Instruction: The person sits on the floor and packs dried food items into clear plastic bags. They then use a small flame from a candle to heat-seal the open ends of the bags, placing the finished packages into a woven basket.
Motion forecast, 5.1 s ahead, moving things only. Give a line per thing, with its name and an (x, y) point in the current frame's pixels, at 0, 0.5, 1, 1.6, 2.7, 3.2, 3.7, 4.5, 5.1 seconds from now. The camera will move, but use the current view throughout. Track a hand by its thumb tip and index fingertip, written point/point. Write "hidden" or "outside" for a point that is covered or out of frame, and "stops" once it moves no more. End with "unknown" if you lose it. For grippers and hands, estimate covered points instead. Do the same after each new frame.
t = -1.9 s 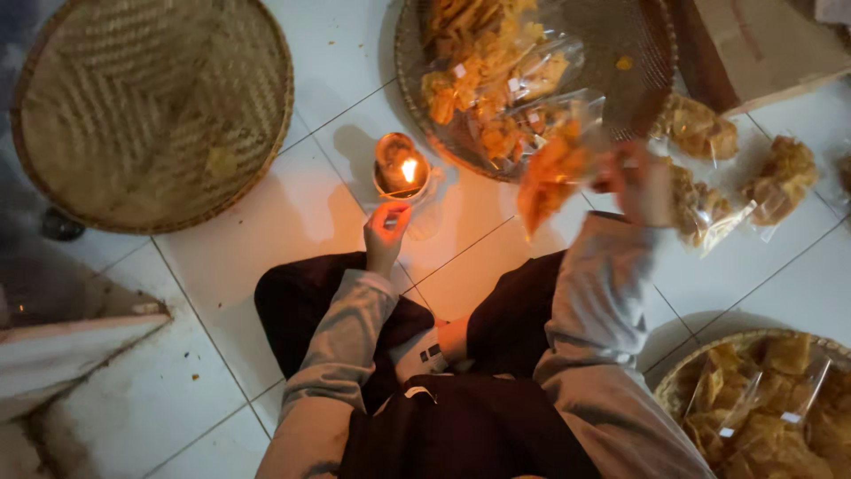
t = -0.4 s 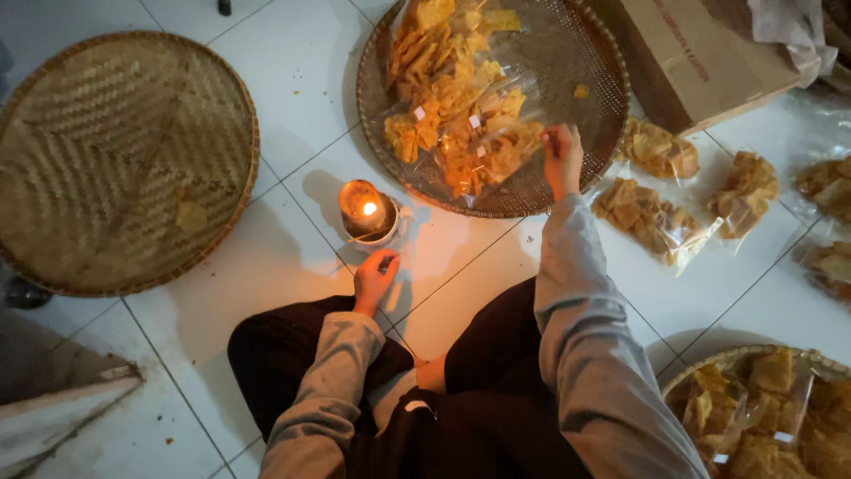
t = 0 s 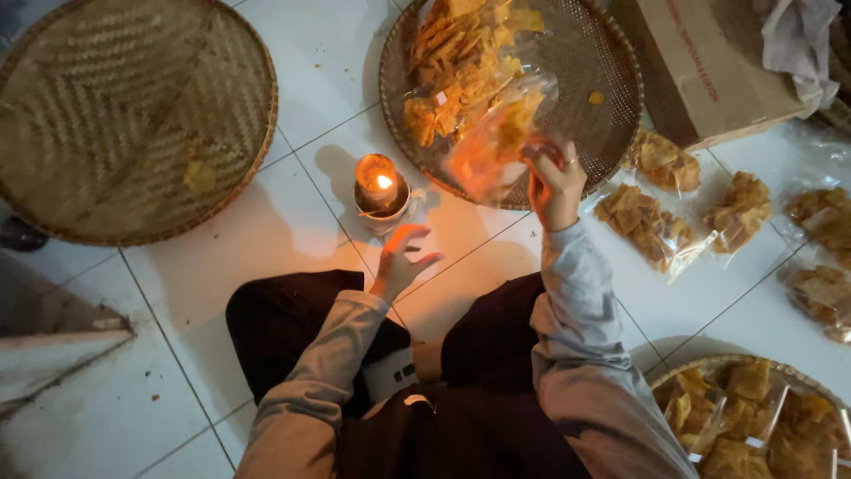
clear plastic bag of chips: (497, 140) (439, 237) (439, 259) (444, 227) (406, 236) (409, 243) (420, 233) (409, 244) (411, 245)
left hand: (440, 255)/(427, 229) (447, 275)/(429, 219) (437, 278)/(450, 227) (413, 251)/(425, 227) (409, 256)/(391, 210) (412, 261)/(405, 222) (417, 273)/(402, 224) (415, 258)/(396, 221) (418, 265)/(403, 227)
right hand: (529, 157)/(526, 152) (456, 228)/(457, 232) (475, 285)/(418, 221) (445, 261)/(434, 202) (416, 267)/(404, 211) (404, 265)/(396, 219) (438, 218)/(441, 195) (413, 272)/(403, 218) (420, 271)/(406, 217)

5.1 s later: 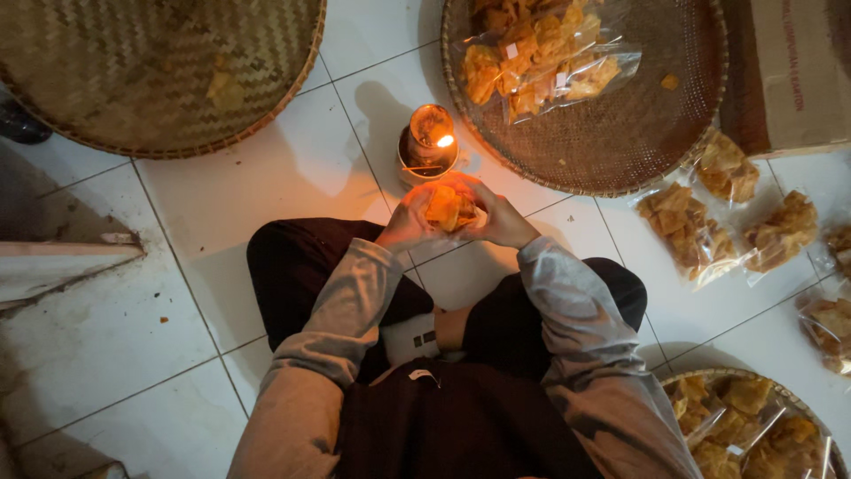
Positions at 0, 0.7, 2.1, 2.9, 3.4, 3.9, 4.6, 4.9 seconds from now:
clear plastic bag of chips: (448, 208) (452, 210) (479, 212) (455, 203) (470, 211) (472, 208) (463, 206) (450, 208)
left hand: (452, 231)/(445, 188) (455, 230)/(455, 183) (463, 217)/(467, 207) (432, 195)/(431, 193) (461, 202)/(461, 196) (454, 197)/(456, 193) (443, 197)/(443, 193) (419, 187)/(421, 188)
right hand: (456, 240)/(455, 178) (454, 238)/(461, 172) (491, 216)/(474, 197) (478, 198)/(485, 199) (486, 202)/(488, 191) (500, 197)/(502, 190) (491, 198)/(483, 189) (486, 203)/(505, 197)

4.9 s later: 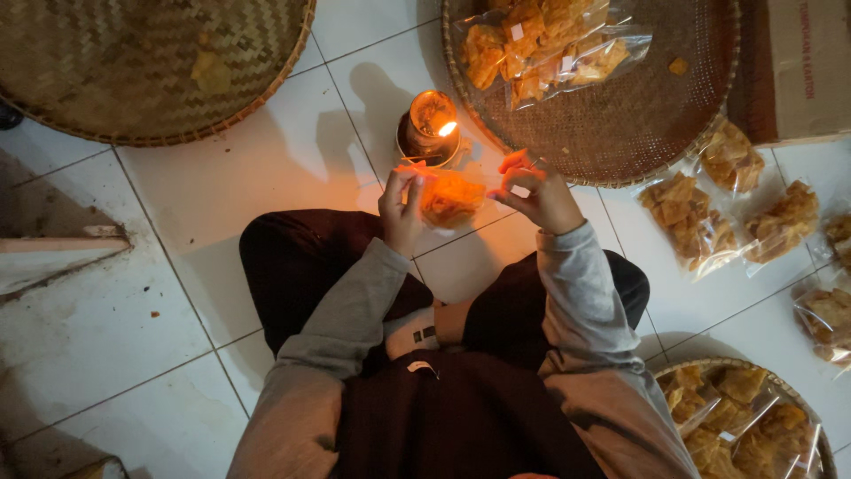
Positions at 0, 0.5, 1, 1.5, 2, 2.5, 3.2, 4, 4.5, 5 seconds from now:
clear plastic bag of chips: (451, 200) (447, 202) (445, 215) (442, 214) (437, 215) (432, 219) (448, 210) (445, 206) stops
left hand: (419, 177)/(421, 179) (433, 194)/(421, 162) (443, 187)/(438, 185) (430, 176)/(430, 174) (425, 173)/(425, 173) (418, 169)/(426, 174) (413, 175)/(427, 160) (433, 174)/(431, 160) (442, 172)/(436, 166) (445, 167)/(439, 163)
right hand: (488, 195)/(508, 189) (482, 186)/(490, 188) (473, 180)/(489, 191) (479, 173)/(491, 164) (473, 176)/(463, 177) (469, 181)/(451, 183) (490, 175)/(478, 164) (487, 176)/(476, 173) (485, 173)/(473, 172) (459, 168)/(457, 164)

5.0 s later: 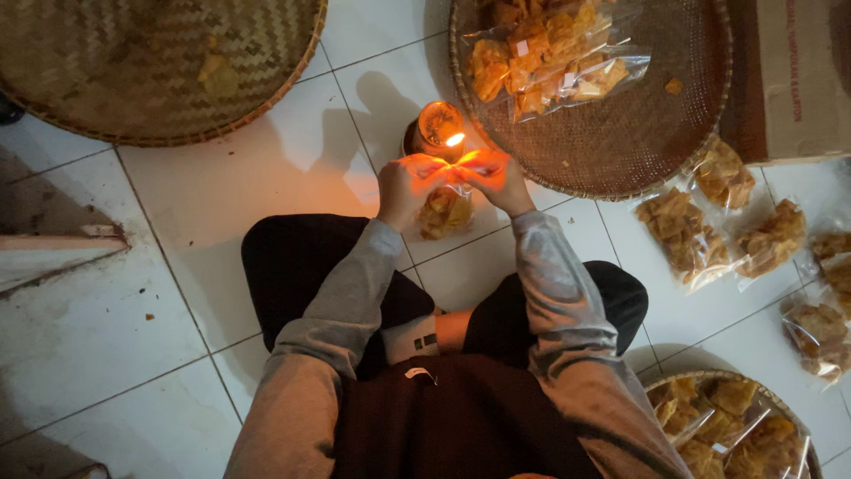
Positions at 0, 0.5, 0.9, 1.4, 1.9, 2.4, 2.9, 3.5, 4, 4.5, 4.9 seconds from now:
left hand: (447, 171)/(441, 167) (446, 158)/(445, 156) (444, 157)/(442, 155) (441, 159)/(435, 154) (433, 165)/(428, 160) (430, 167)/(425, 162) (424, 170)/(419, 165) (417, 176)/(414, 171) (414, 178)/(410, 174) (419, 184)/(416, 178) (451, 194)/(445, 184)
right hand: (460, 173)/(458, 168) (467, 160)/(468, 158) (467, 156)/(469, 155) (466, 156)/(468, 153) (467, 158)/(469, 151) (464, 158)/(467, 152) (465, 155)/(466, 155) (462, 158)/(463, 154) (460, 160)/(458, 158) (489, 155)/(494, 146) (465, 191)/(466, 184)

